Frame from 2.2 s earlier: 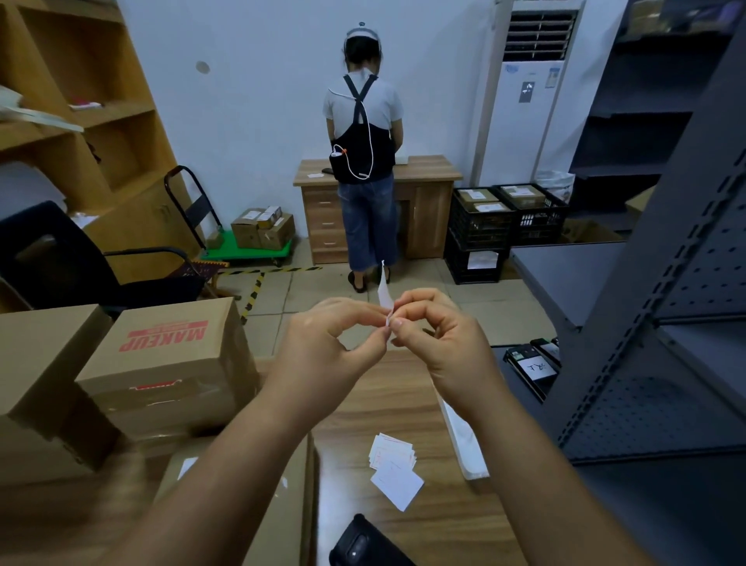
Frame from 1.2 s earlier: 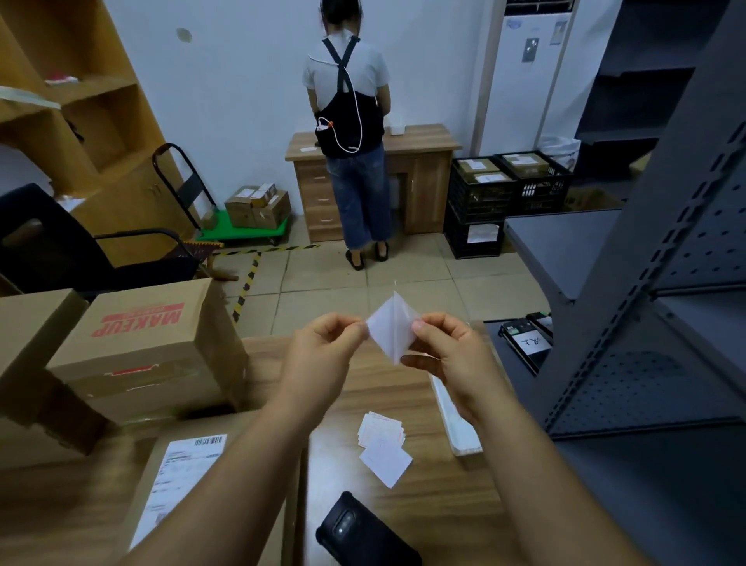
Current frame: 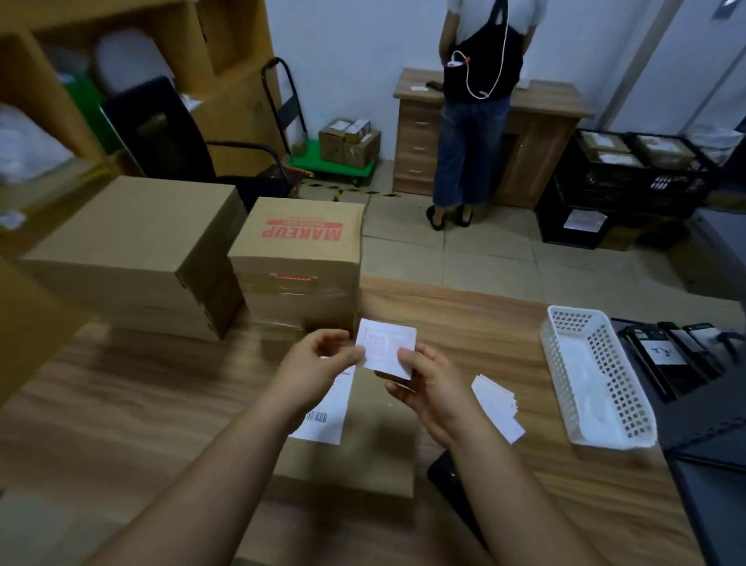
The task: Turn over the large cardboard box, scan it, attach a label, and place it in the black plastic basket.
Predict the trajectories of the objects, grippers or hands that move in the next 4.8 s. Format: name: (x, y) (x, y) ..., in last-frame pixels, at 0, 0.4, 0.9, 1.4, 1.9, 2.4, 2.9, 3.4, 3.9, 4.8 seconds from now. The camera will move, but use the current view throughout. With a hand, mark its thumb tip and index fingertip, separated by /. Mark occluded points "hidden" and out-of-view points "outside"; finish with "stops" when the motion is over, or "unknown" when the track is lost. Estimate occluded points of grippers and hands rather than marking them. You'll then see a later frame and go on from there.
white label with faint red writing: (386, 348) (375, 378) (379, 387) (367, 391) (359, 402) (455, 369) hidden hidden hidden hidden
flat cardboard box with shipping label: (353, 422) (353, 422) (353, 422) (353, 422) (341, 411) (368, 324) hidden hidden hidden hidden
left hand: (361, 348)/(351, 335) (327, 386)/(319, 367) (300, 435)/(307, 396) (302, 438)/(306, 400) (276, 489)/(273, 431) (260, 534)/(189, 410) unknown
right hand: (397, 354)/(387, 348) (393, 374)/(398, 370) (413, 367)/(425, 360) (346, 443)/(360, 401) (359, 500)/(394, 440) (429, 540)/(516, 398) unknown

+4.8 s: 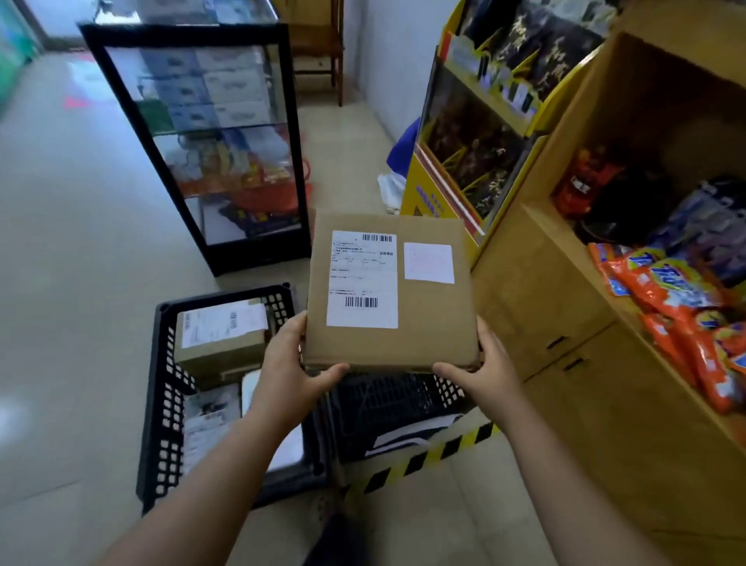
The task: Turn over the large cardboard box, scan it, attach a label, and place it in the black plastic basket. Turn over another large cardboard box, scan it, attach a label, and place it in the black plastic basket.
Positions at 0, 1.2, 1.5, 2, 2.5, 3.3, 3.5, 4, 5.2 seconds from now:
white label with faint red writing: (429, 263) (392, 301) (388, 315) (386, 306) (400, 280) hidden hidden hidden hidden
flat cardboard box with shipping label: (392, 292) (378, 315) (375, 328) (373, 321) (389, 291) hidden hidden hidden hidden
left hand: (345, 368)/(315, 312) (367, 350)/(346, 333) (363, 368)/(343, 351) (359, 357)/(338, 343) (389, 314)/(377, 295) outside unknown
right hand: (433, 360)/(468, 307) (407, 349)/(420, 326) (401, 358)/(414, 337) (395, 349)/(411, 327) (413, 319)/(414, 302) unknown

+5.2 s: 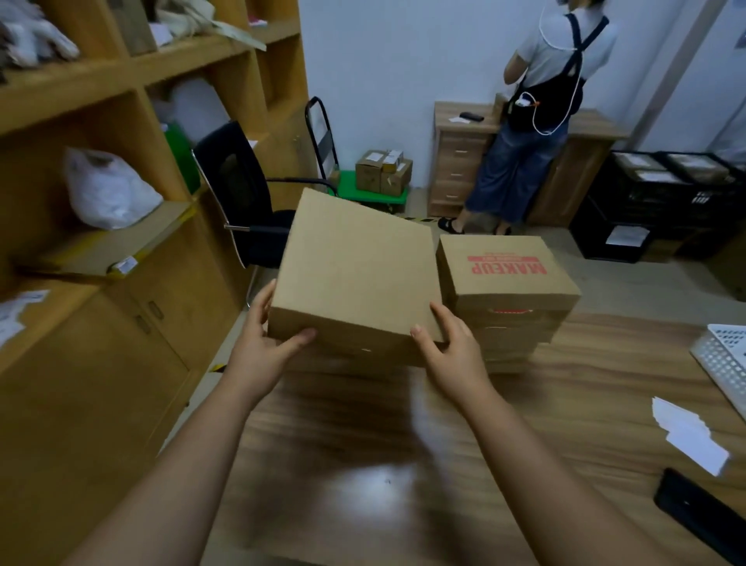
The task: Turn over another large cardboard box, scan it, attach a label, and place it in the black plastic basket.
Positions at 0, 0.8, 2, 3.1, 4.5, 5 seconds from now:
flat cardboard box with torn sticker scraps: (356, 278) (443, 440) (556, 446) (580, 453) stops
black handheld scanner: (705, 517) (705, 517) (705, 517) (702, 498) (727, 536) (727, 536)
white label with faint red border: (698, 449) (698, 449) (698, 449) (698, 449) (702, 428) (742, 437)
left hand: (310, 333)/(279, 283) (459, 543)/(480, 473) (613, 522)/(567, 463) (595, 528)/(548, 478) (674, 476)/(618, 434) (732, 436)/(682, 394)
right hand: (416, 326)/(432, 299) (488, 436)/(492, 395) (679, 496)/(672, 460) outside/(710, 487) (729, 442)/(725, 451) outside

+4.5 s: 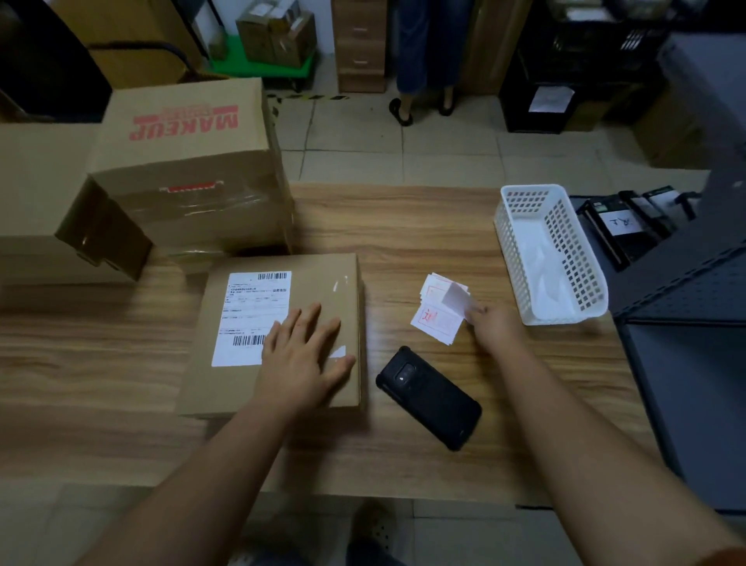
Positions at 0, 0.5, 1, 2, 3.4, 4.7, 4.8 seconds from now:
white label with faint red border: (458, 300) (369, 309) (242, 260) (215, 155) (128, 205) (135, 118) (224, 145)
left hand: (349, 355)/(336, 317) (331, 312)/(310, 268) (204, 258)/(174, 210) (240, 225)/(232, 125) (99, 255)/(84, 154) (100, 95)/(112, 100) (183, 121)/(197, 124)
right hand: (472, 311)/(473, 320) (377, 320)/(372, 310) (283, 255)/(276, 253) (234, 189)/(242, 187) (128, 236)/(51, 249) (119, 102)/(88, 106) (225, 132)/(206, 143)

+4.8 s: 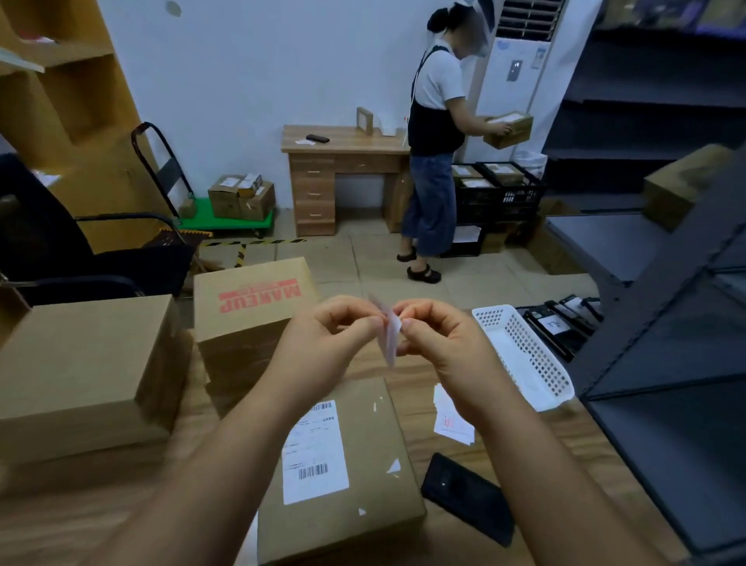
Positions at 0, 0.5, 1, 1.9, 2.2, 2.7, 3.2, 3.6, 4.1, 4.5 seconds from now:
white label with faint red border: (388, 328) (542, 300) (528, 321) (454, 369) (403, 384) (348, 429) (381, 411) (382, 411) (381, 405) (380, 414)
left hand: (380, 321)/(391, 323) (529, 297)/(535, 301) (526, 318)/(532, 321) (442, 361)/(447, 362) (379, 371)/(367, 378) (318, 437)/(297, 423) (306, 482)/(296, 448) stops
right hand: (395, 323)/(395, 331) (557, 307)/(562, 308) (538, 324)/(529, 325) (458, 381)/(450, 361) (412, 382)/(404, 379) (365, 418)/(366, 416) (386, 399)/(393, 398) (382, 401)/(398, 379) (358, 422)/(362, 394) (384, 436)/(391, 407)

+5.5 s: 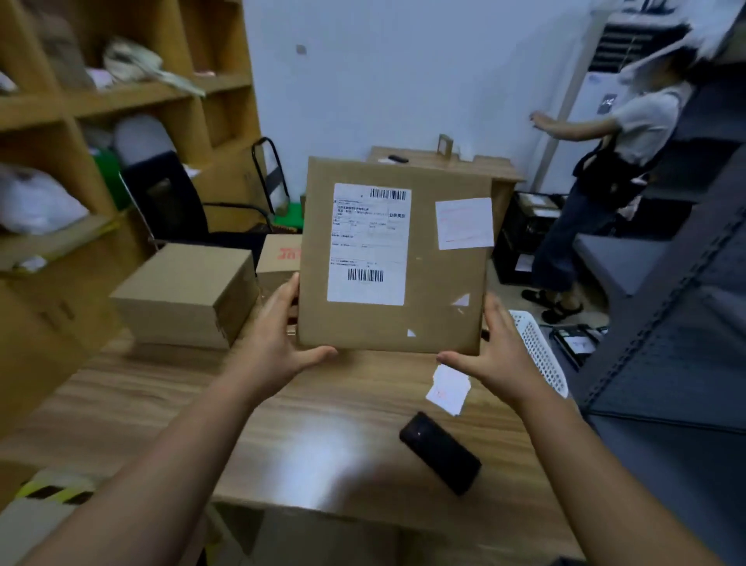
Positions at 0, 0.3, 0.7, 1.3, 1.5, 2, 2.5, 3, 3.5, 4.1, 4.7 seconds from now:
flat cardboard box with torn sticker scraps: (394, 257) (386, 247) (243, 259) hidden hidden hidden hidden hidden hidden hidden hidden
white label with faint red border: (464, 223) (470, 203) (345, 190) hidden hidden hidden hidden hidden hidden hidden hidden
left hand: (334, 355)/(301, 273) (321, 363)/(274, 266) (172, 407)/(85, 295) unknown
right hand: (436, 354)/(469, 282) (439, 363)/(481, 265) (321, 391)/(379, 264) outside unknown

